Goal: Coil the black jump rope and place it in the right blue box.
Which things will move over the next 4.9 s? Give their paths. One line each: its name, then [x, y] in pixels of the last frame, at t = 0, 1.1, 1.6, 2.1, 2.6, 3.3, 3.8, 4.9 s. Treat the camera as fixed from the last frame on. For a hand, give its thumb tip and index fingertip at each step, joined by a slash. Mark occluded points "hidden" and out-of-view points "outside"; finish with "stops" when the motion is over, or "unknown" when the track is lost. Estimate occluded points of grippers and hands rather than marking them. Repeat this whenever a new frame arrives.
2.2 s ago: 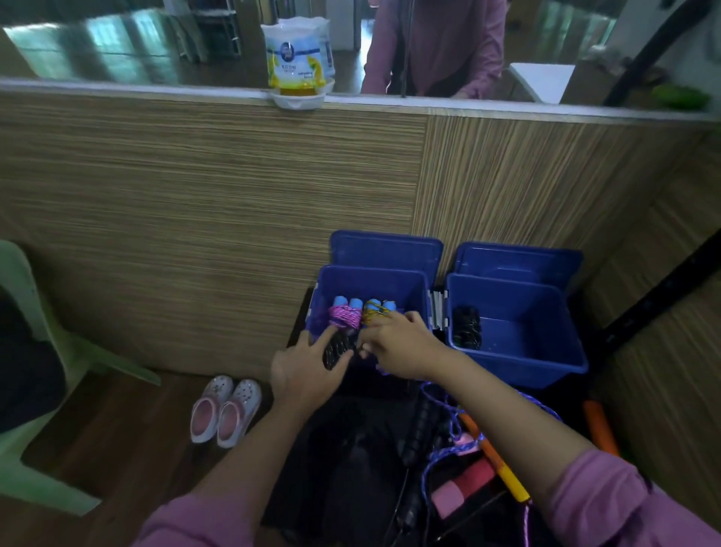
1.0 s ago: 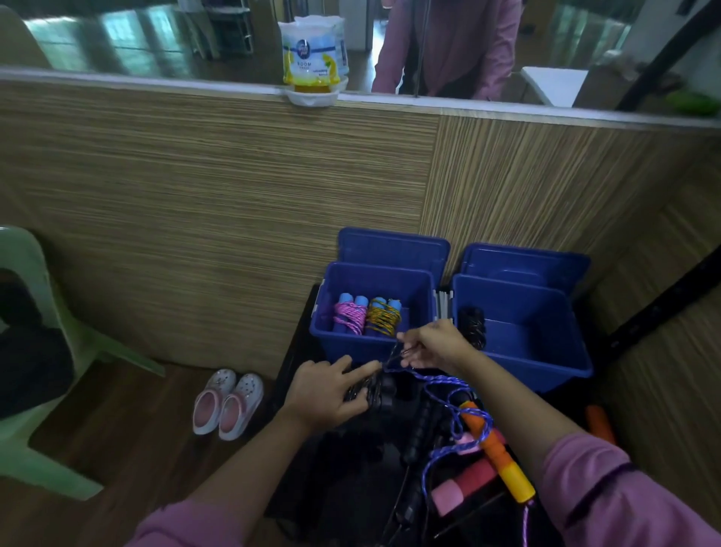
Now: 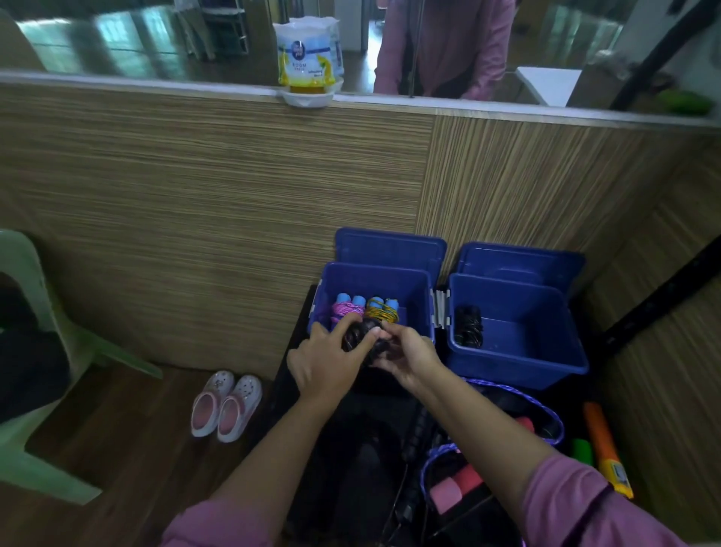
black jump rope with foam handles: [365, 339] [353, 314] [346, 304] [353, 312] [367, 321] [386, 318] [492, 311] [498, 330]
left hand: [376, 332]/[355, 315] [364, 296]/[341, 293] [359, 300]/[339, 279] [365, 319]/[352, 283] [369, 329]/[358, 295] [373, 310]/[369, 293] [461, 321]/[449, 301] [458, 353]/[458, 336]
right hand: [378, 327]/[373, 330] [376, 309]/[373, 308] [372, 293]/[368, 305] [378, 310]/[368, 304] [381, 329]/[376, 328] [376, 327]/[384, 306] [491, 314]/[500, 300] [492, 334]/[501, 324]

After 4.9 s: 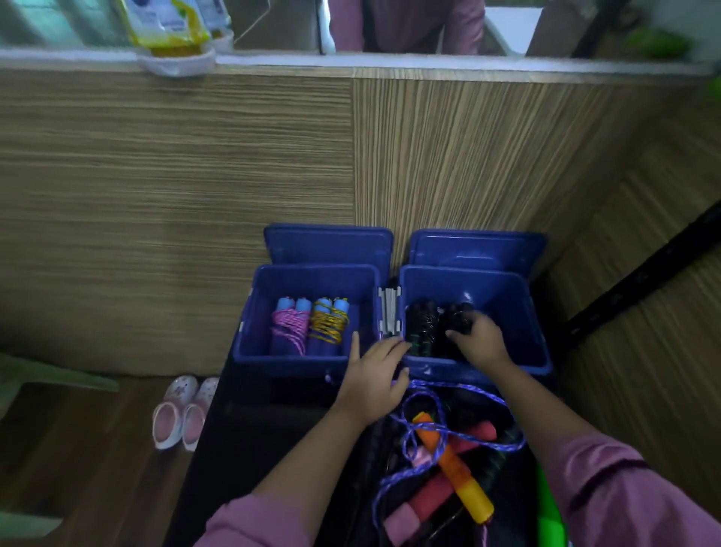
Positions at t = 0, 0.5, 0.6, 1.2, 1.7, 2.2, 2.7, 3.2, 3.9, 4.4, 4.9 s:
black jump rope with foam handles: [368, 462] [368, 462] [372, 471] [348, 475] [323, 477] [310, 470] [319, 462] [304, 462] [300, 461] [301, 470] [296, 455]
left hand: [406, 369]/[408, 345] [369, 465]/[363, 438] [369, 479]/[362, 446] [332, 486]/[326, 467] [308, 497]/[297, 473] [301, 498]/[292, 493] [315, 497]/[303, 487] [293, 509]/[310, 433] [311, 501]/[318, 432] [299, 507]/[298, 441] [291, 482]/[283, 431]
right hand: [448, 333]/[458, 319] [425, 418]/[416, 414] [417, 442]/[406, 438] [363, 514]/[359, 488] [360, 524]/[349, 502] [327, 497]/[310, 487] [350, 485]/[338, 442] [317, 503]/[324, 462] [314, 526]/[335, 484] [350, 484]/[337, 488] [340, 428]/[327, 441]

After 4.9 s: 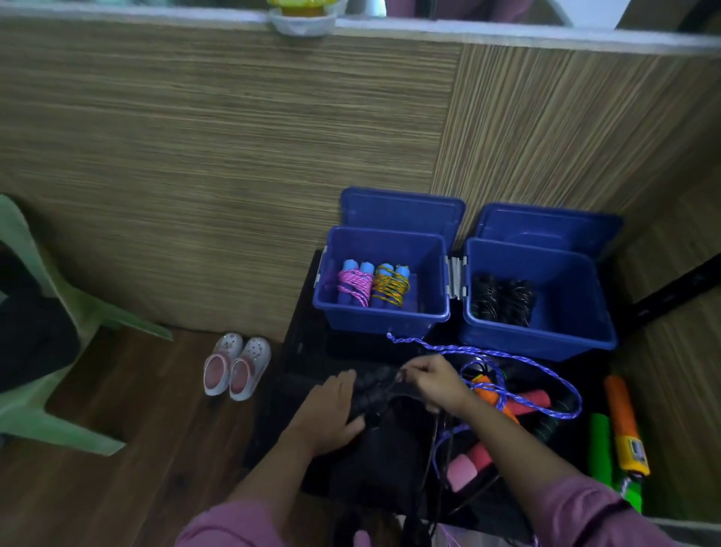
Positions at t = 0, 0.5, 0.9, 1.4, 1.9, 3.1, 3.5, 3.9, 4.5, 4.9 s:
black jump rope with foam handles: [370, 391] [383, 311] [390, 299] [375, 276] [335, 268] [402, 306] [406, 289] [345, 224] [357, 291] [393, 331]
left hand: [364, 414]/[352, 374] [394, 345]/[402, 318] [387, 344]/[420, 319] [386, 283]/[398, 262] [346, 262]/[344, 234] [394, 328]/[391, 282] [405, 310]/[405, 258] [355, 230]/[334, 202] [347, 286]/[341, 268] [392, 344]/[388, 289]
right hand: [408, 374]/[399, 383] [434, 296]/[416, 296] [446, 267]/[427, 273] [409, 268]/[400, 289] [369, 332]/[380, 360] [420, 247]/[418, 251] [422, 275]/[410, 286] [372, 310]/[373, 332] [373, 283]/[383, 296] [401, 276]/[408, 292]

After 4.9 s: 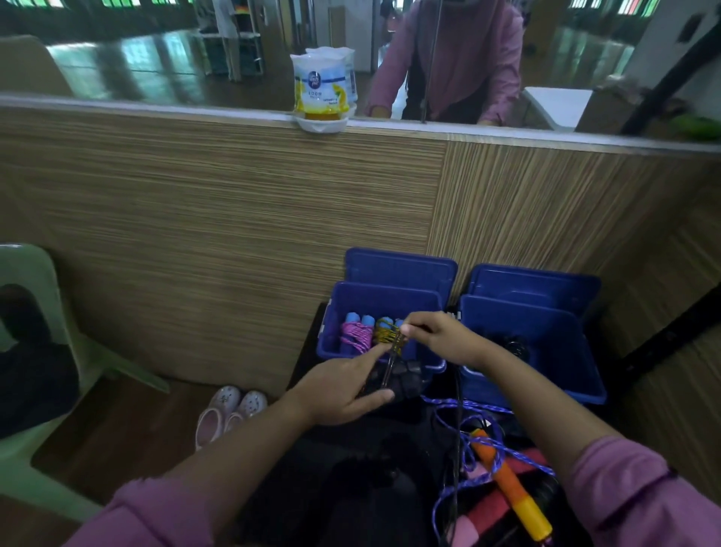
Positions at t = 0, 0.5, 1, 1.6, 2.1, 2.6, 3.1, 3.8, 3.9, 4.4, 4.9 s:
black jump rope with foam handles: [392, 379] [354, 288] [349, 316] [398, 376] [365, 296] [332, 285] [391, 384] [385, 371] [385, 367] [340, 291] [357, 358]
left hand: [391, 389]/[387, 339] [359, 292]/[349, 273] [349, 308]/[341, 310] [400, 388]/[394, 331] [361, 299]/[360, 272] [330, 283]/[316, 272] [382, 369]/[387, 343] [381, 367]/[392, 329] [377, 361]/[389, 328] [336, 293]/[332, 275] [356, 347]/[356, 329]
right hand: [399, 328]/[406, 343] [374, 342]/[364, 362] [358, 351]/[368, 354] [396, 346]/[398, 349] [385, 326]/[375, 346] [351, 364]/[357, 377] [387, 358]/[394, 363] [391, 337]/[385, 344] [393, 342]/[385, 338] [374, 352]/[375, 365] [363, 348]/[362, 348]

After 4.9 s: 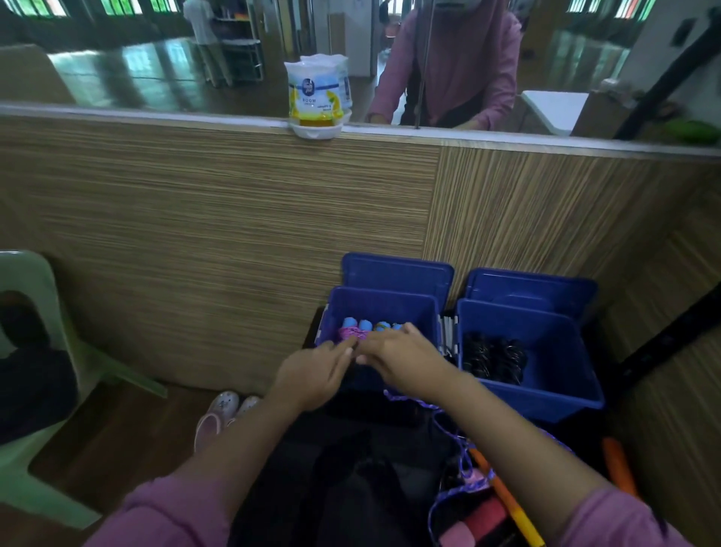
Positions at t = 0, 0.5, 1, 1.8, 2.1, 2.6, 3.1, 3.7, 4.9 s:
black jump rope with foam handles: [351, 363] [373, 387] [326, 311] [350, 362] [319, 338] [306, 337] [340, 352] [358, 369] [383, 389]
left hand: [350, 352]/[352, 334] [372, 393]/[377, 358] [311, 307]/[312, 295] [328, 350]/[339, 333] [300, 334]/[307, 326] [293, 333]/[290, 340] [329, 353]/[322, 346] [374, 367]/[356, 354] [379, 394]/[390, 358]
right hand: [357, 354]/[357, 353] [382, 356]/[395, 369] [368, 386]/[370, 408] [368, 373]/[358, 375] [340, 426]/[349, 384] [355, 425]/[361, 418] [343, 377]/[339, 381] [363, 347]/[368, 350] [397, 364]/[388, 362]

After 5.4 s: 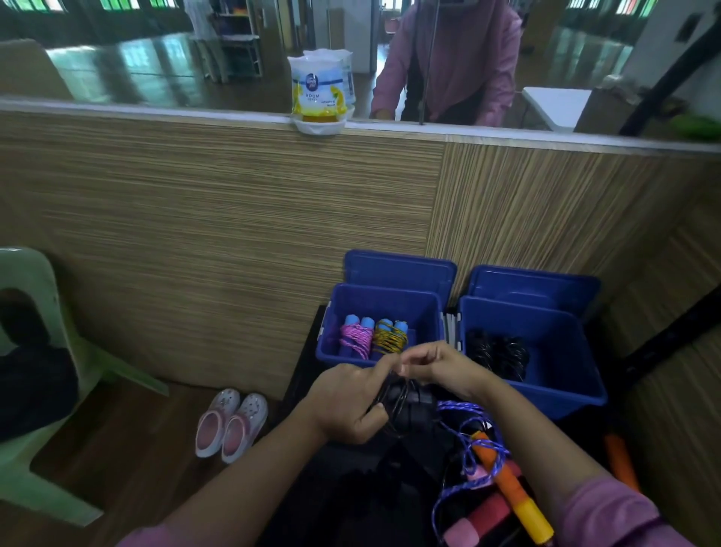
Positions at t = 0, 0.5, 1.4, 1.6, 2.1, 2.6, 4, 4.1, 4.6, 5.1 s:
black jump rope with foam handles: [404, 404] [405, 366] [559, 350] [557, 353] [542, 359] [546, 354] [555, 359] [554, 359] [542, 349] [490, 349]
left hand: [385, 399]/[398, 354] [399, 372]/[390, 332] [500, 354]/[491, 325] [498, 354]/[478, 327] [495, 357]/[478, 337] [501, 368]/[486, 355] [558, 372]/[519, 354] [565, 373]/[522, 357] [551, 363]/[528, 337] [484, 368]/[469, 319]
right hand: [391, 370]/[389, 373] [411, 343]/[401, 339] [565, 321]/[562, 329] [555, 324]/[568, 319] [534, 341]/[560, 326] [542, 345]/[561, 334] [575, 373]/[571, 362] [574, 373]/[573, 362] [547, 345]/[556, 345] [501, 319]/[497, 320]

